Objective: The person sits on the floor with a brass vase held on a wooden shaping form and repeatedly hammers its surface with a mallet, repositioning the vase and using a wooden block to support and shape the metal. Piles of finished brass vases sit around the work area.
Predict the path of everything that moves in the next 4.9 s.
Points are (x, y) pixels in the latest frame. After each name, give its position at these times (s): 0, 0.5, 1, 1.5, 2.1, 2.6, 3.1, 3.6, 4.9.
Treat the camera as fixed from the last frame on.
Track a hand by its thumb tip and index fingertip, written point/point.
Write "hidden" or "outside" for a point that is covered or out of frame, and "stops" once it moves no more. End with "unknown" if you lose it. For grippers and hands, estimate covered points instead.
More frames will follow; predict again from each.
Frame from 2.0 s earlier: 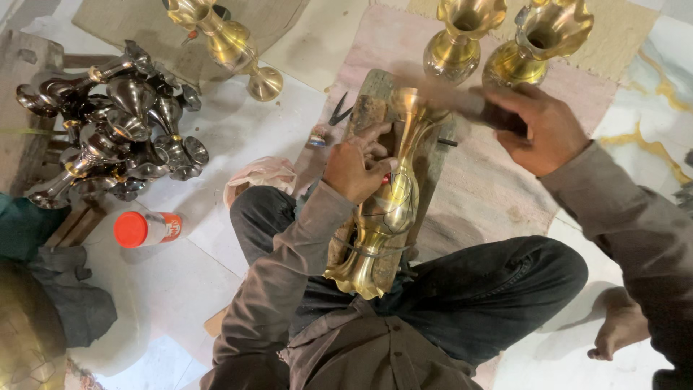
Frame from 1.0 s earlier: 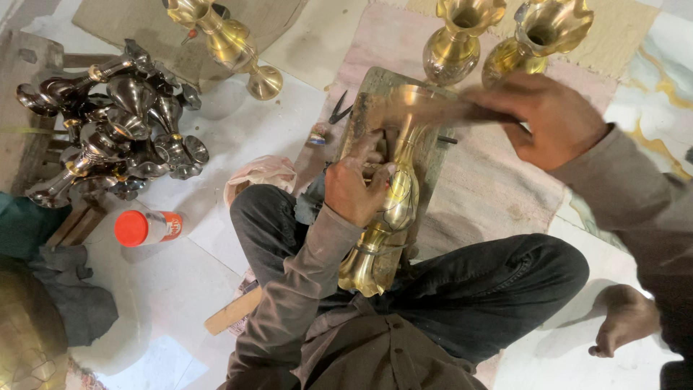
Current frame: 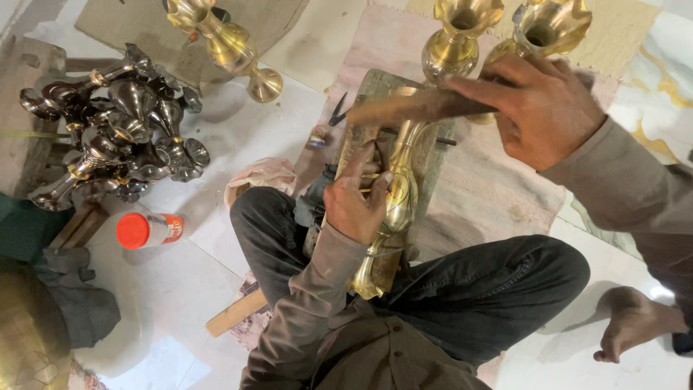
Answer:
long wooden mallet stick: (460, 102) (451, 97) (442, 102) (459, 118) (467, 163) (416, 182) (425, 188) (464, 223) (486, 241)
small metal chisel: (380, 158) (376, 162) (378, 165) (377, 174) (330, 136) (369, 129) (375, 132) (436, 151) (447, 185)
left hand: (389, 177)/(370, 141) (384, 181)/(367, 146) (386, 185)/(366, 151) (386, 189)/(367, 155) (340, 145)/(321, 127) (377, 136)/(372, 113) (381, 142)/(375, 116) (423, 169)/(449, 134) (427, 187)/(458, 189)
right hand: (503, 110)/(455, 82) (496, 111)/(449, 71) (482, 118)/(441, 76) (499, 125)/(442, 101) (437, 211)/(445, 188) (385, 221)/(415, 204) (402, 224)/(416, 187) (453, 246)/(465, 220) (469, 261)/(499, 230)

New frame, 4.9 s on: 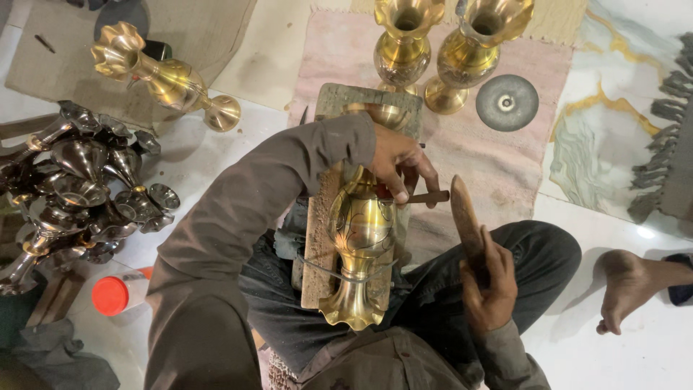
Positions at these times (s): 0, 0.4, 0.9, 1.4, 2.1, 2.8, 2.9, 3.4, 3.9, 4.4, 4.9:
long wooden mallet stick: (473, 244) (481, 235) (477, 228) (488, 215) (489, 197) (492, 172) (476, 187) (478, 178) (473, 153) (459, 135) (446, 112)
small metal chisel: (422, 198) (421, 196) (418, 187) (415, 183) (410, 178) (406, 173) (405, 173) (397, 168) (386, 164) (376, 163) (363, 164)
left hand: (402, 205)/(435, 199) (399, 204)/(433, 198) (397, 199)/(432, 186) (397, 196)/(427, 178) (393, 192)/(422, 169) (389, 191)/(412, 161) (388, 192)/(410, 165) (383, 189)/(399, 155) (380, 187)/(388, 148) (371, 185)/(373, 147) (368, 185)/(365, 147)
right hand: (461, 267)/(484, 231) (464, 265)/(492, 229) (466, 255)/(486, 216) (474, 240)/(493, 198) (477, 229)/(492, 187) (477, 212)/(492, 176) (478, 212)/(487, 181) (483, 202)/(483, 159) (480, 186)/(479, 138) (481, 169)/(461, 122) (469, 156)/(453, 109)

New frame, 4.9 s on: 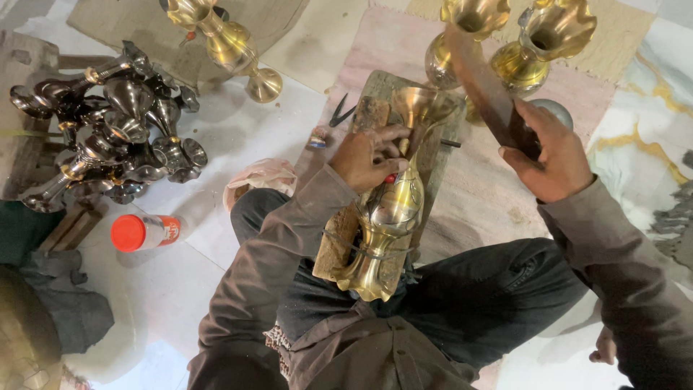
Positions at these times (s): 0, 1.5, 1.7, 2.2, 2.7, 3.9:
long wooden mallet stick: (496, 108) (473, 120) (488, 128) (465, 226) (508, 222) (507, 204)
small metal chisel: (403, 146) (387, 152) (384, 140) (430, 175) (430, 184) (426, 178)
left hand: (405, 166)/(408, 131) (390, 174)/(378, 144) (383, 158)/(372, 128) (409, 187)/(438, 159) (410, 191)/(443, 173) (408, 188)/(438, 170)
right hand: (509, 154)/(504, 105) (513, 130)/(469, 99) (514, 160)/(497, 112) (469, 252)/(473, 212) (492, 247)/(523, 210) (509, 230)/(514, 190)

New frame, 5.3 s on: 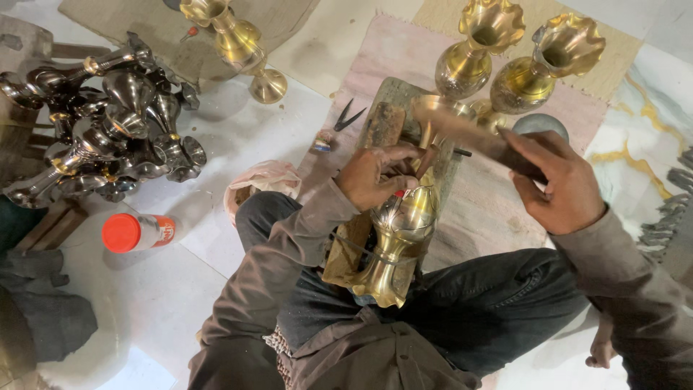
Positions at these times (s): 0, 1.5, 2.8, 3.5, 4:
long wooden mallet stick: (493, 146) (464, 129) (434, 110) (433, 121) (462, 150)
small metal chisel: (426, 164) (396, 166) (382, 180) (376, 186) (370, 190)
left hand: (418, 185)/(421, 153) (398, 188)/(391, 157) (391, 196)/(378, 174) (388, 202)/(371, 180) (383, 201)/(363, 178)
right hand: (518, 175)/(505, 130) (500, 143)/(455, 113) (474, 126)/(422, 88) (475, 136)/(409, 103) (502, 163)/(447, 135)

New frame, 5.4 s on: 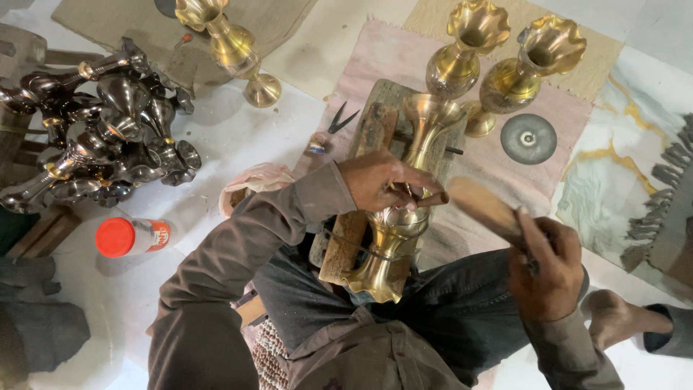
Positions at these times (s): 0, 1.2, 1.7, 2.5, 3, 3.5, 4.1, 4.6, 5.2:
long wooden mallet stick: (507, 222) (519, 200) (519, 176) (482, 189) (475, 181) (453, 168) (457, 178) (455, 170) (433, 179)
small metal chisel: (428, 202) (421, 193) (417, 190) (403, 196) (394, 202) (388, 197) (383, 201) (376, 200) (368, 214)
left hand: (408, 206)/(446, 191) (409, 211)/(431, 180) (408, 208)/(423, 177) (393, 207)/(408, 192) (388, 211)/(397, 195) (378, 210)/(386, 186) (369, 214)/(381, 186) (377, 213)/(376, 185) (370, 223)/(372, 203)
right hand: (520, 250)/(523, 212) (518, 218)/(529, 174) (509, 206)/(535, 164) (506, 208)/(479, 173) (508, 204)/(480, 169) (488, 195)/(465, 150) (484, 194)/(430, 165) (493, 190)/(438, 161) (469, 188)/(424, 162)

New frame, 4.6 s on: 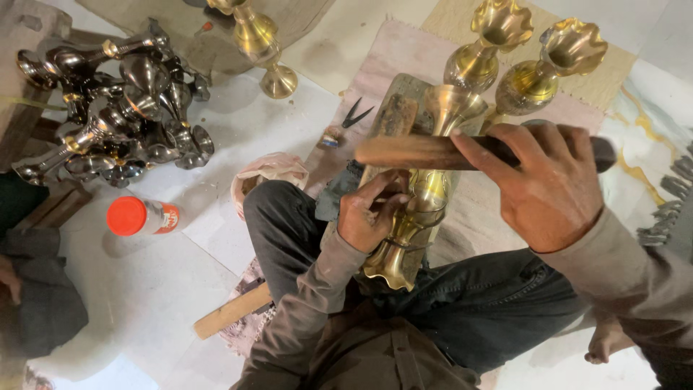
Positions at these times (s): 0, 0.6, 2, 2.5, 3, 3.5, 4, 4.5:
long wooden mallet stick: (484, 153) (463, 159) (458, 176) (464, 179) (494, 177) (518, 185) (487, 229) (505, 207)
small metal chisel: (398, 184) (389, 198) (378, 212) (378, 214) (378, 216) (364, 197) (432, 141) (463, 142)
left hand: (398, 197)/(400, 169) (390, 207)/(394, 186) (390, 210)/(389, 194) (393, 210)/(390, 196) (397, 214)/(389, 198) (377, 189)/(373, 180) (438, 157)/(432, 123) (452, 160)/(469, 120)
right hand: (521, 175)/(468, 142) (497, 170)/(457, 139) (497, 179)/(442, 160) (494, 182)/(450, 158) (485, 187)/(451, 164) (539, 215)/(544, 170) (476, 257)/(493, 227) (504, 232)/(511, 196)

